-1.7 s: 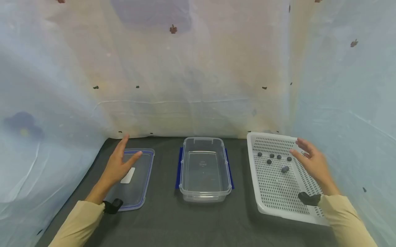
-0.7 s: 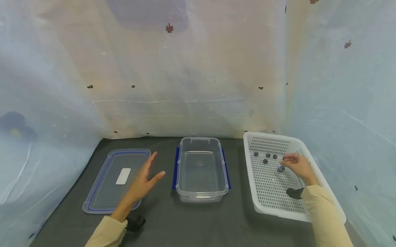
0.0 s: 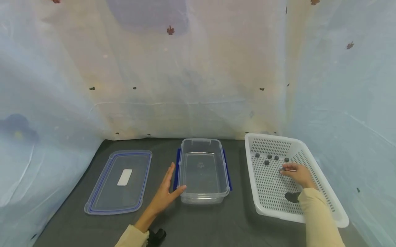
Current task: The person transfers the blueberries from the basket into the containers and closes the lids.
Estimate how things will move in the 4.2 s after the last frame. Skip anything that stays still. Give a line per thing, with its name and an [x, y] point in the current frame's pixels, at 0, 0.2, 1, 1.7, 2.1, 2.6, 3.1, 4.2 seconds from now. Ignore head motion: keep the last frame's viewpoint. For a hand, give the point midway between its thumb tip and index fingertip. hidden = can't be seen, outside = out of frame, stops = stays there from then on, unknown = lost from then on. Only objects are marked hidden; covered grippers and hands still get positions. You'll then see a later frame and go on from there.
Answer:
blueberry: [281, 171] [281, 170] [281, 167] [273, 151] [259, 140] [230, 132] [203, 138] [193, 160]
left hand: [176, 176] [180, 177] [185, 176] stops
right hand: [281, 171] [280, 172] [279, 169] [272, 150] [257, 140] [228, 133] [199, 138] [191, 160]

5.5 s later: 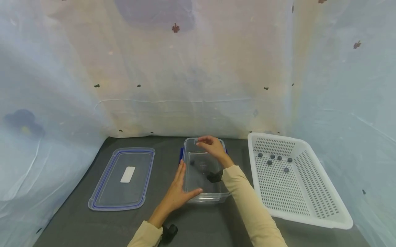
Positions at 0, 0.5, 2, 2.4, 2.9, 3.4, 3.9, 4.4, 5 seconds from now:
blueberry: [286, 169] [286, 169] [286, 169] [286, 169] [285, 169] [285, 170] [286, 165] [285, 153] [278, 143]
right hand: [195, 143] [209, 137] [287, 151] [290, 160] [286, 170] [285, 172] [285, 169] [285, 153] [277, 144]

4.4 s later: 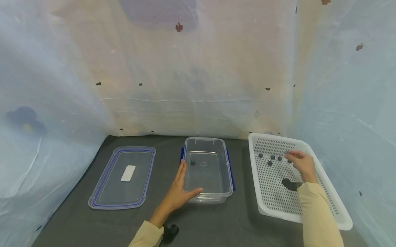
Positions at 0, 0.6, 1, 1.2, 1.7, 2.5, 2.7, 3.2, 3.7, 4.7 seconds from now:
blueberry: [286, 154] [280, 144] [268, 136] [258, 133] [226, 132] [204, 141] [199, 145] [197, 152] [199, 157] [198, 161]
right hand: [285, 153] [278, 145] [266, 137] [256, 134] [224, 134] [199, 143] [196, 146] [195, 153] [196, 158] [195, 147]

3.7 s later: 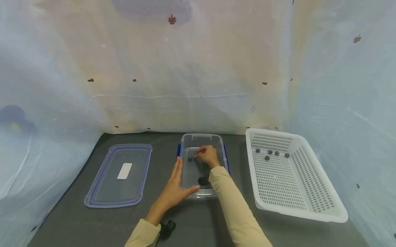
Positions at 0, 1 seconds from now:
right hand: [193, 155] [192, 143]

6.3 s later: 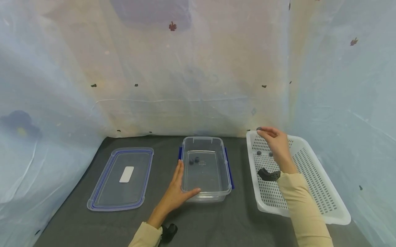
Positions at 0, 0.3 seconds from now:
blueberry: [259, 129] [245, 127]
right hand: [257, 130] [243, 128]

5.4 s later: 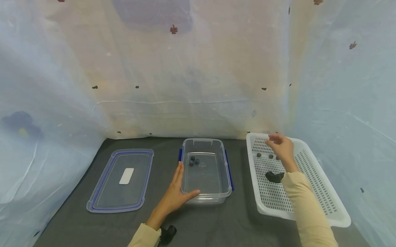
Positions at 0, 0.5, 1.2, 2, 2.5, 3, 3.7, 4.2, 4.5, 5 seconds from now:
blueberry: [259, 155] [259, 155] [259, 155] [260, 154] [263, 143] [261, 134] [230, 130] [204, 141] [198, 147] [195, 156]
right hand: [266, 139] [267, 152] [259, 156] [260, 156] [262, 143] [259, 135] [228, 132] [202, 143] [194, 148] [193, 157]

